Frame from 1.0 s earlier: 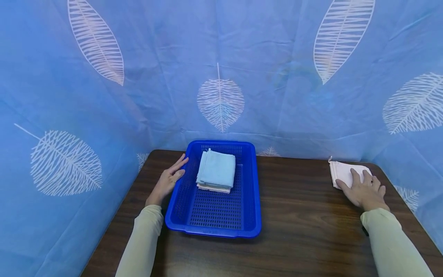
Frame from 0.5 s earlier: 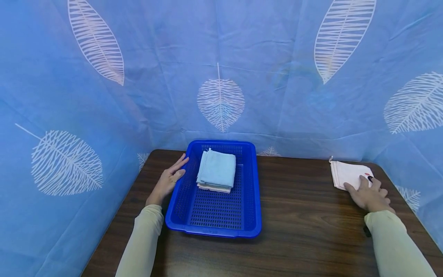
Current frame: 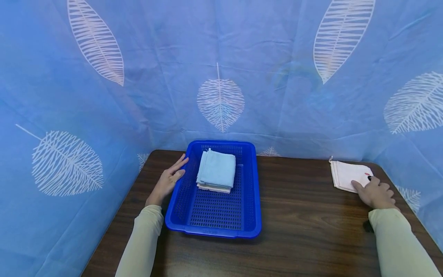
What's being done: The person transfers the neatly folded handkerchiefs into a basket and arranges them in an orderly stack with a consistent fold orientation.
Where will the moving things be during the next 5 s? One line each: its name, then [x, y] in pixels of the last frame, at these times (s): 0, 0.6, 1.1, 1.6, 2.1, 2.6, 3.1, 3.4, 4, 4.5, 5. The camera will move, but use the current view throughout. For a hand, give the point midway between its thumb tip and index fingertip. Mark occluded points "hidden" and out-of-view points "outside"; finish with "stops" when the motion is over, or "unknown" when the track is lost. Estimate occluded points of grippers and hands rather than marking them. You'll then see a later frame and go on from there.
folded pale pink handkerchief with black emblem: [352, 176] [352, 176] [352, 177] [353, 180] [353, 180] [350, 180] [344, 176] [342, 175] [340, 171] [340, 169] [336, 166]
right hand: [371, 181] [372, 184] [373, 185] [375, 189] [374, 188] [372, 188] [363, 181] [359, 180] [356, 177] [357, 174] [352, 168]

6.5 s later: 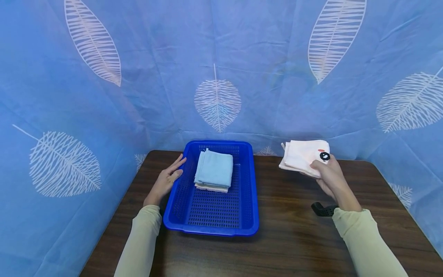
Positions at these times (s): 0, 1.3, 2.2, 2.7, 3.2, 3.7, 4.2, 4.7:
folded pale pink handkerchief with black emblem: [305, 156] [279, 151] [256, 150] [247, 148] [239, 146] [233, 146] [227, 146] [218, 145]
right hand: [321, 157] [295, 152] [272, 150] [262, 147] [254, 146] [245, 145] [239, 145] [230, 146]

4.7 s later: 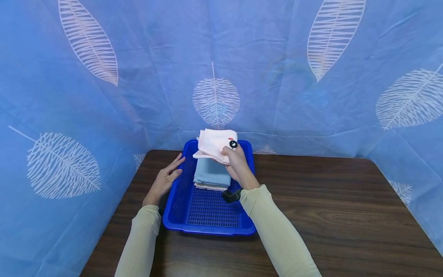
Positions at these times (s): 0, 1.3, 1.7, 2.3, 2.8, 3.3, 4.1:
folded pale pink handkerchief with black emblem: [217, 145] [212, 154] [213, 159] stops
right hand: [229, 145] [227, 155] [233, 159] [235, 158] [233, 157] [236, 155] unknown

